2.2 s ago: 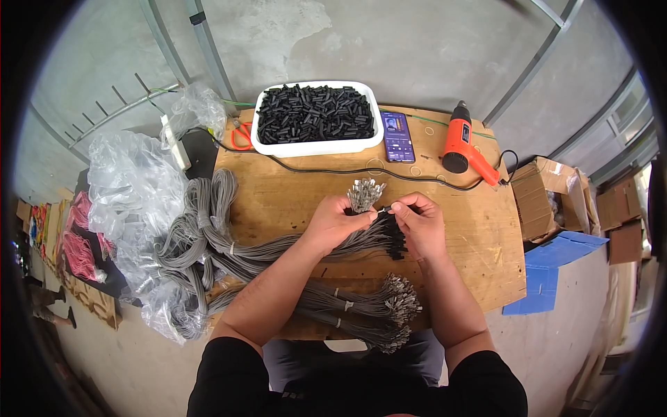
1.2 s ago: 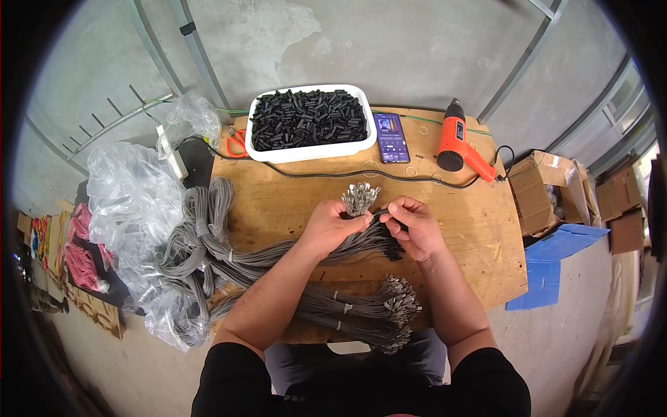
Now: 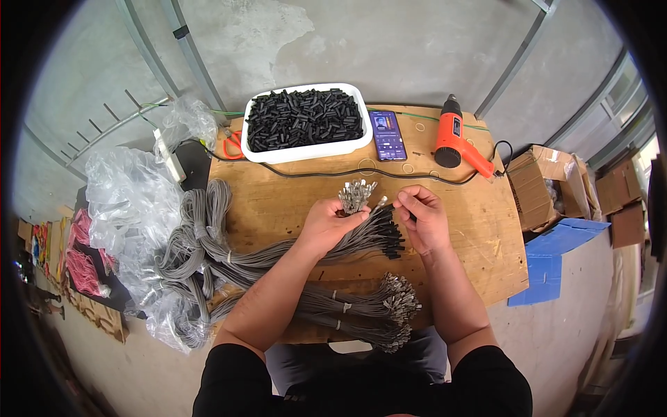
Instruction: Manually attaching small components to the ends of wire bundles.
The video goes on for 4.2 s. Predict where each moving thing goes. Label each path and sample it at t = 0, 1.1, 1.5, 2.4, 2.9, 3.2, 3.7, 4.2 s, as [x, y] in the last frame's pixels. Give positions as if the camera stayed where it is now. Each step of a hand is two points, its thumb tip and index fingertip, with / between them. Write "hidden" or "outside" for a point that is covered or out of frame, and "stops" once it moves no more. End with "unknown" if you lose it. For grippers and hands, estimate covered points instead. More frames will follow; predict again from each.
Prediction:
handful of black sleeves: [413, 216] [416, 201] [412, 204] [401, 214] [398, 214] [400, 213] [401, 213] [413, 208]
left hand: [365, 214]/[365, 211] [366, 220]/[365, 215] [367, 221]/[366, 217] [373, 231]/[372, 221] [372, 223]/[369, 222] [369, 219]/[368, 217] [367, 219]/[366, 217] [361, 210]/[359, 209]
right hand: [405, 194]/[402, 194] [399, 205]/[399, 199] [394, 210]/[396, 208] [379, 214]/[381, 213] [377, 213]/[378, 211] [379, 213]/[381, 214] [381, 216]/[382, 216] [409, 190]/[404, 186]

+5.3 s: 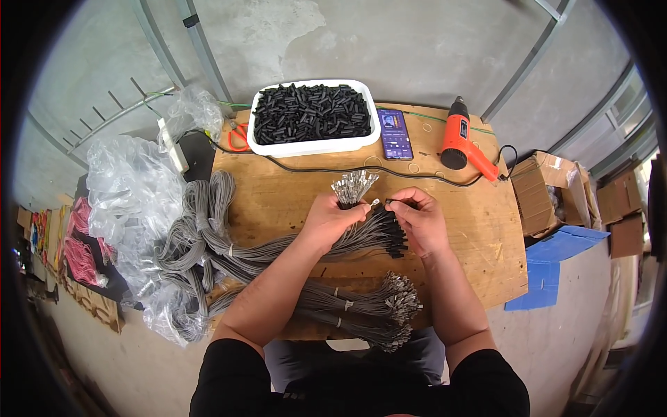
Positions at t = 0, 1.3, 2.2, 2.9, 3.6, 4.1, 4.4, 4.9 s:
grey wire bundle with metal terminals: [350, 196] [355, 200] [357, 201] [356, 199] [357, 200] [358, 201] [357, 199] [362, 205]
handful of black sleeves: [411, 205] [411, 207] [409, 208] [408, 217] [406, 222] [410, 217] [414, 218] [408, 210]
right hand: [394, 204]/[393, 195] [392, 207]/[391, 199] [391, 205]/[389, 202] [403, 196]/[393, 200] [397, 200]/[388, 204] [401, 196]/[395, 199] [405, 195]/[402, 193] [389, 207]/[389, 204]

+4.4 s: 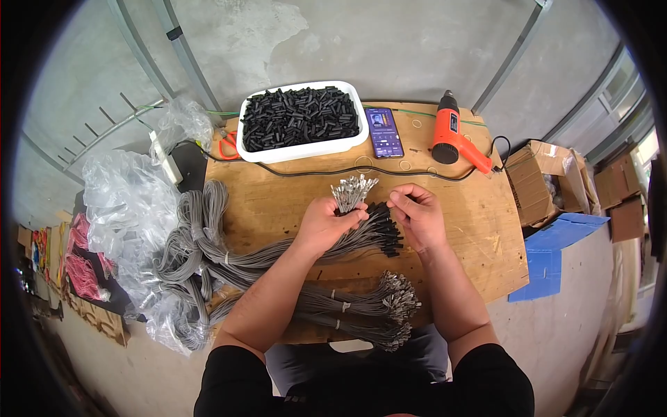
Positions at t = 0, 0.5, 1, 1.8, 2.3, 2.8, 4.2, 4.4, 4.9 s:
handful of black sleeves: [407, 216] [401, 208] [400, 208] [403, 216] [404, 203] [405, 205] [400, 222] [399, 223] [407, 201]
small black sleeve: hidden hidden hidden [385, 199] [379, 202] [379, 207] [376, 210] [374, 211] hidden
right hand: [396, 193]/[393, 191] [381, 206]/[381, 203] [387, 204]/[382, 201] [392, 196]/[384, 192] [385, 205]/[384, 198] [386, 205]/[383, 198] [386, 200]/[381, 203] [385, 201]/[380, 204] [392, 196]/[389, 194]

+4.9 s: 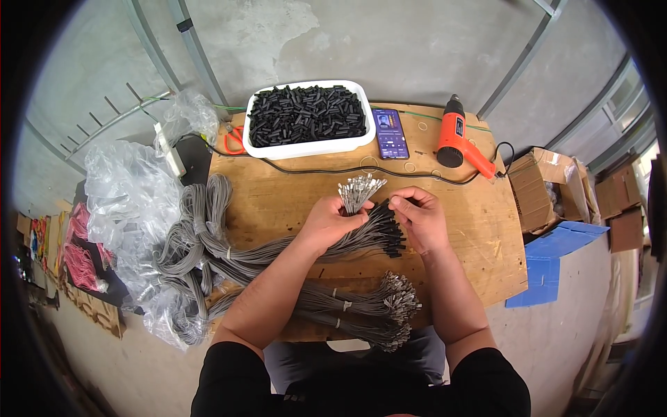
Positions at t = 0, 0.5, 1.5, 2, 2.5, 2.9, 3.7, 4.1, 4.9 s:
small black sleeve: hidden hidden hidden hidden hidden hidden hidden [415, 193] [394, 196]
right hand: [397, 198]/[394, 195] [390, 202]/[389, 195] [386, 203]/[386, 203] [388, 203]/[385, 198] [385, 208]/[383, 203] [388, 207]/[384, 201] [415, 187]/[406, 183] [419, 187]/[406, 178] [402, 195]/[394, 188]

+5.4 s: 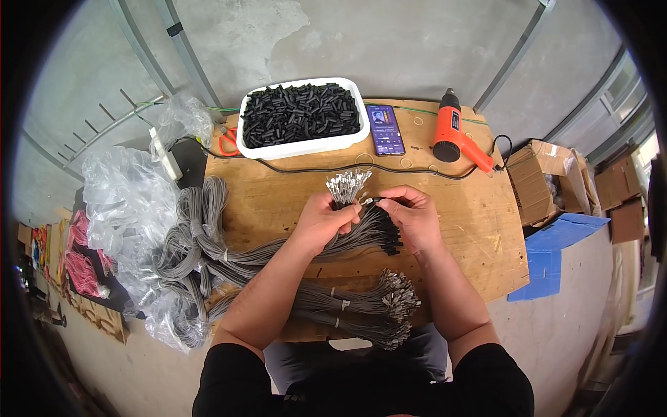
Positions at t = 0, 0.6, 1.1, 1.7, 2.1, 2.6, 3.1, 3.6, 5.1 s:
handful of black sleeves: [402, 202] [402, 203] [404, 203] [406, 203] [402, 218] [397, 221] [398, 220] [407, 200] [412, 210]
right hand: [383, 202]/[383, 195] [383, 203]/[381, 195] [383, 202]/[381, 194] [386, 198]/[385, 195] [392, 193]/[385, 196] [385, 197]/[382, 202] [385, 199]/[381, 204] [389, 198]/[387, 194] [407, 186]/[398, 183]

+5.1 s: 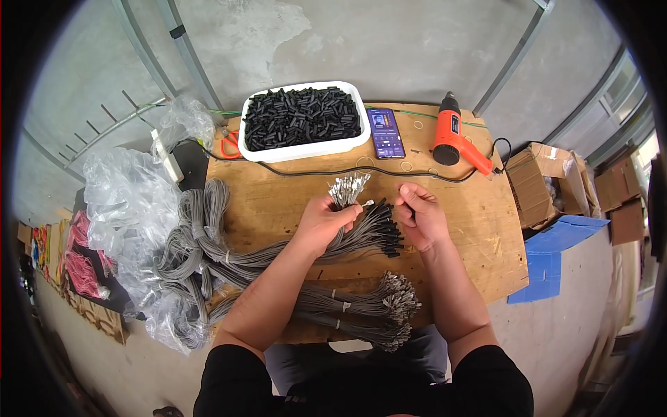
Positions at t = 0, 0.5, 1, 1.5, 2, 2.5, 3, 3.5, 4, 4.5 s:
grey wire bundle with metal terminals: [345, 198] [344, 197] [347, 200] [349, 201] [351, 201] [352, 203] [352, 203] [350, 202] [357, 205] [366, 200]
handful of black sleeves: [412, 213] [403, 206] [405, 205] [405, 205] [402, 217] [400, 223] [400, 224] [407, 217] [391, 214] [395, 211]
left hand: [358, 209]/[358, 209] [358, 208]/[357, 209] [360, 212]/[360, 213] [363, 214]/[361, 216] [364, 214]/[363, 215] [364, 215]/[364, 217] [364, 216]/[364, 217] [362, 214]/[361, 211] [365, 221]/[367, 212] [373, 221]/[374, 211]
right hand: [407, 189]/[398, 186] [384, 204]/[383, 196] [385, 203]/[382, 195] [384, 205]/[383, 200] [392, 197]/[387, 197] [388, 200]/[382, 204] [386, 202]/[380, 205] [395, 195]/[392, 194] [371, 215]/[372, 206] [378, 208]/[382, 207]

